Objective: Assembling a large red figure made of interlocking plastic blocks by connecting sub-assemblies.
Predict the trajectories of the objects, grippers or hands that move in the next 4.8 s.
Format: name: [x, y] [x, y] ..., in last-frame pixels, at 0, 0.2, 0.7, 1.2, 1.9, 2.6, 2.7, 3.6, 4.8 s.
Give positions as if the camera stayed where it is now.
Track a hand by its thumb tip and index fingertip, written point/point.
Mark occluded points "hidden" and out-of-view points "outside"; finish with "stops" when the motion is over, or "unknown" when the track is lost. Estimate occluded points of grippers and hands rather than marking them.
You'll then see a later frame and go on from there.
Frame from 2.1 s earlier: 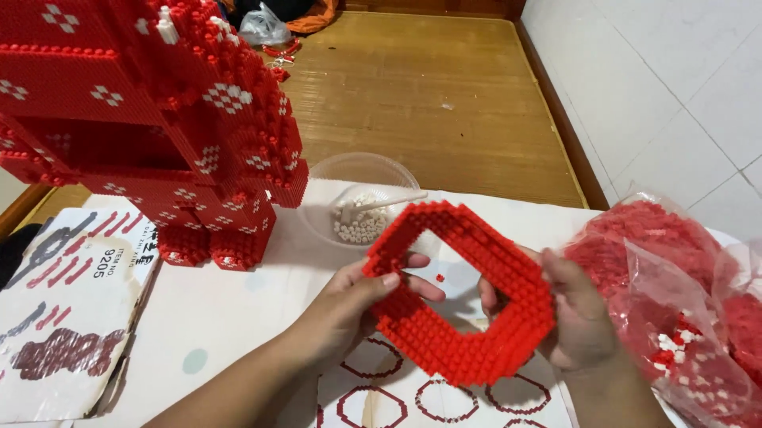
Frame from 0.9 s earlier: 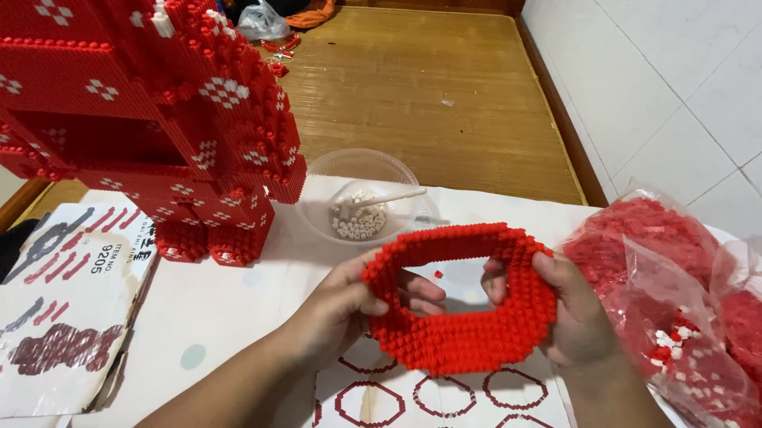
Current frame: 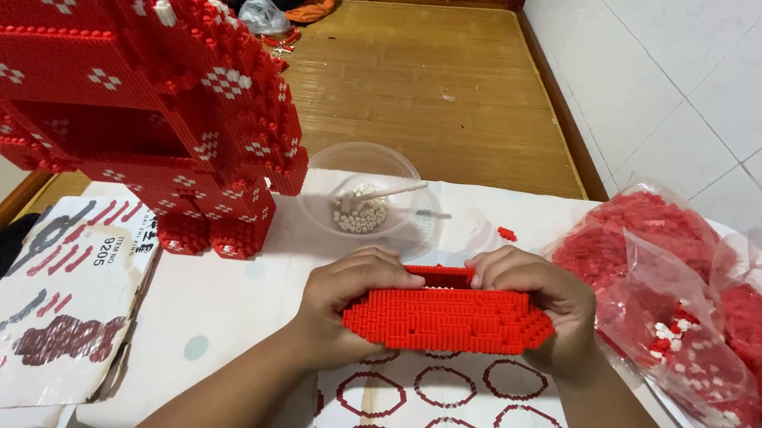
red block oval ring: [448, 314] [438, 316] [435, 315] [436, 317] [445, 300] [456, 309] [458, 307] [464, 294] [452, 278]
left hand: [416, 332]/[418, 282] [413, 367]/[416, 287] [411, 366]/[413, 288] [415, 371]/[411, 291] [407, 321]/[428, 276] [391, 249]/[433, 252] [390, 250]/[430, 248] [370, 231]/[432, 258] [336, 264]/[395, 211]
right hand: [481, 299]/[488, 295] [468, 343]/[483, 268] [464, 364]/[479, 315] [466, 364]/[479, 319] [484, 327]/[473, 279] [511, 239]/[478, 256] [514, 239]/[479, 253] [552, 242]/[498, 223] [545, 238]/[486, 250]

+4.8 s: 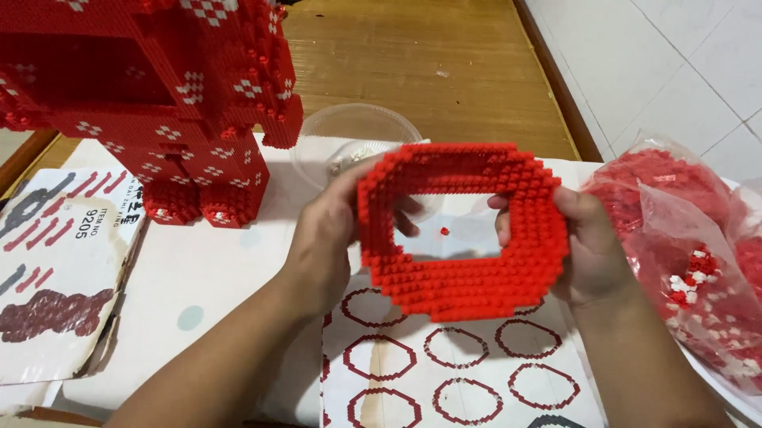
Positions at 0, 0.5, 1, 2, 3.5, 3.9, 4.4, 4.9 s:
red block oval ring: [462, 231] [484, 209] [497, 219] [468, 273] [446, 269] [452, 267] [450, 274] [447, 273]
instruction sheet with ring diagrams: [456, 347] [456, 347] [456, 347] [439, 306] stops
left hand: [337, 205]/[398, 160] [393, 243]/[407, 208] [418, 246]/[409, 204] [389, 250]/[413, 243] [427, 320]/[427, 251] [435, 318]/[430, 231] [435, 329]/[424, 280] [443, 323]/[428, 265]
right hand: [559, 188]/[496, 206] [570, 167]/[515, 172] [560, 168]/[518, 237] [515, 213]/[479, 211] [489, 331]/[490, 254] [482, 315]/[480, 256] [478, 327]/[489, 282] [469, 327]/[481, 270]

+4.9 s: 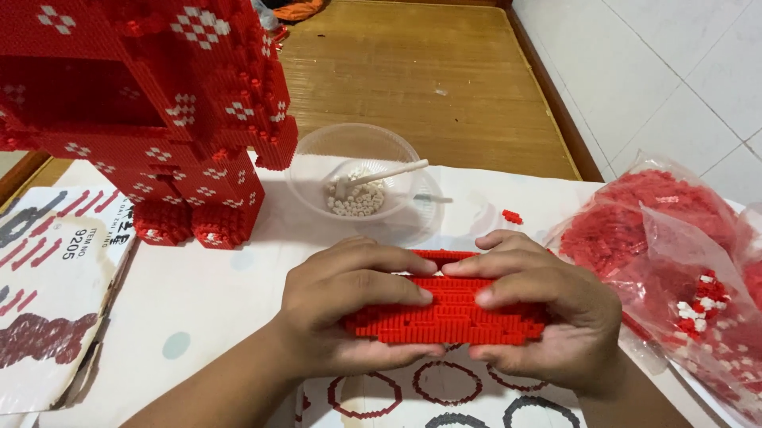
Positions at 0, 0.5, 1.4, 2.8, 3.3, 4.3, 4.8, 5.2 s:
red block oval ring: [445, 303] [446, 299] [450, 297] [472, 205] [442, 208] [465, 271] [455, 290] [449, 271]
left hand: [441, 359]/[426, 295] [439, 359]/[422, 251] [389, 305]/[386, 300] [348, 204]/[430, 241] [394, 247]/[385, 197] [425, 333]/[405, 284] [278, 400]/[242, 325] [191, 198]/[139, 135]
right hand: [469, 361]/[482, 300] [469, 349]/[482, 295] [481, 301]/[484, 260] [593, 191]/[512, 234] [547, 197]/[507, 240] [492, 300]/[509, 274] [490, 296]/[498, 279] [491, 291]/[474, 251]

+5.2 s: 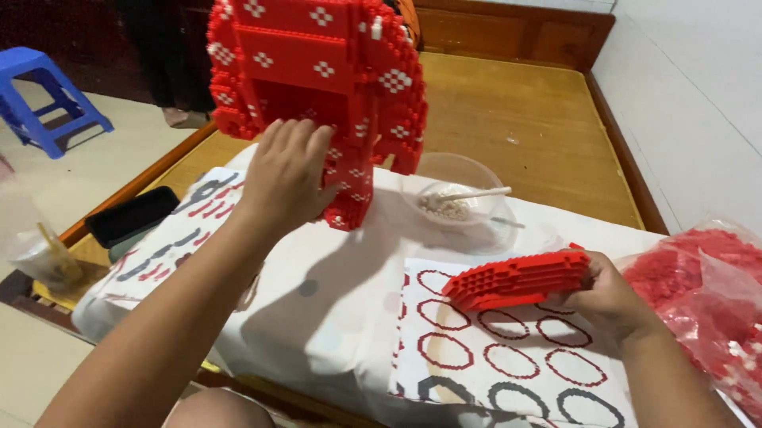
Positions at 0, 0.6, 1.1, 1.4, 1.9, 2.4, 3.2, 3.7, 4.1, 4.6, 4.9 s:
red block oval ring: [518, 281] [513, 271] [517, 281] [518, 281] [519, 282] [658, 387] outside outside outside outside outside
large red block figure with white flowers: [312, 107] [310, 120] [325, 132] [318, 132] [307, 100] [465, 177] [637, 241] [658, 252] [700, 262] stops
left hand: [341, 186]/[328, 139] [340, 176]/[340, 152] [332, 177]/[349, 177] [333, 183]/[346, 180] [326, 167]/[336, 165] [486, 249]/[474, 261] [596, 299]/[628, 312] [646, 316]/[667, 317] outside outside [761, 55]/outside
right hand: [554, 302]/[542, 267] [545, 295]/[533, 262] [577, 283]/[530, 270] [569, 285]/[538, 264] [569, 286]/[538, 266] [740, 417]/[752, 409] outside outside outside outside outside

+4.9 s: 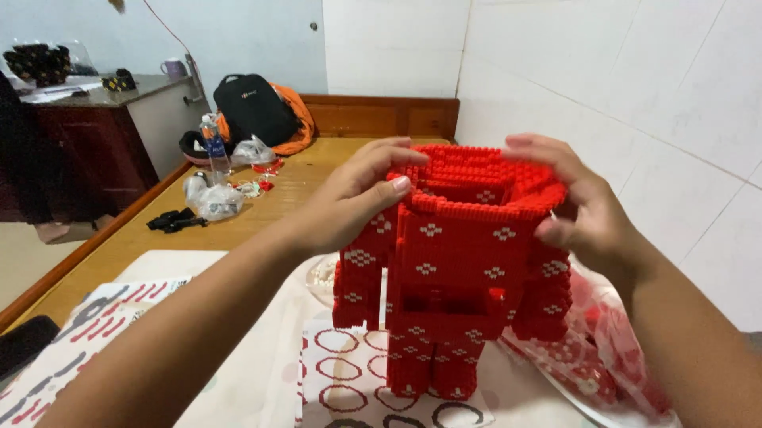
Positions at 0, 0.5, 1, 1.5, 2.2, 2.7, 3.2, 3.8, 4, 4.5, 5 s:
left hand: [404, 183]/[425, 165] [397, 175]/[416, 155] [394, 175]/[415, 155] [395, 182]/[413, 153] [398, 183]/[411, 163] [397, 180]/[412, 159] [369, 156]/[399, 124] [361, 187]/[399, 168] [370, 195]/[396, 171] [365, 200]/[365, 150] [367, 238]/[374, 205]
right hand: [542, 228]/[507, 159] [553, 181]/[508, 160] [563, 184]/[509, 162] [562, 185]/[506, 166] [564, 189]/[507, 152] [562, 190]/[507, 152] [594, 164]/[532, 130] [595, 203]/[543, 147] [577, 206]/[530, 172] [588, 222]/[579, 147] [547, 230]/[539, 202]

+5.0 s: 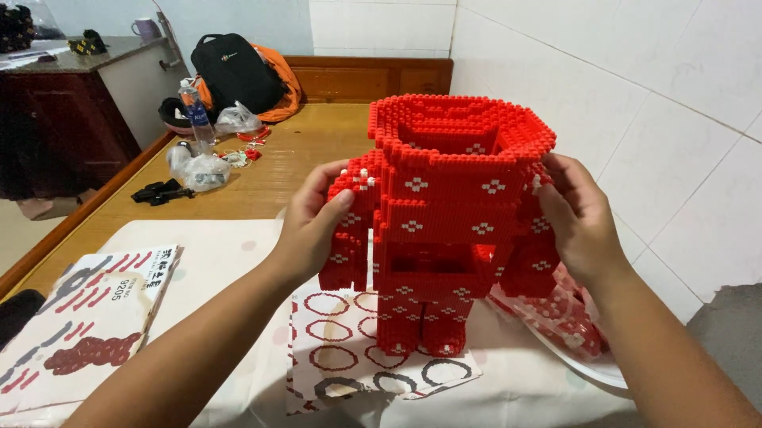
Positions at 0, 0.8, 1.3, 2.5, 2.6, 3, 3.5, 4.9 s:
left hand: [352, 196]/[359, 163] [339, 223]/[369, 218] [335, 131]/[347, 79] [357, 360]/[348, 321] [370, 378]/[356, 308] [426, 317]/[388, 316] [387, 286]/[382, 301] [407, 279]/[411, 273]
right hand: [539, 184]/[531, 157] [541, 216]/[520, 200] [595, 141]/[576, 88] [467, 327]/[486, 300] [462, 319]/[478, 314] [458, 311]/[463, 293] [479, 283]/[478, 243] [463, 271]/[464, 236]

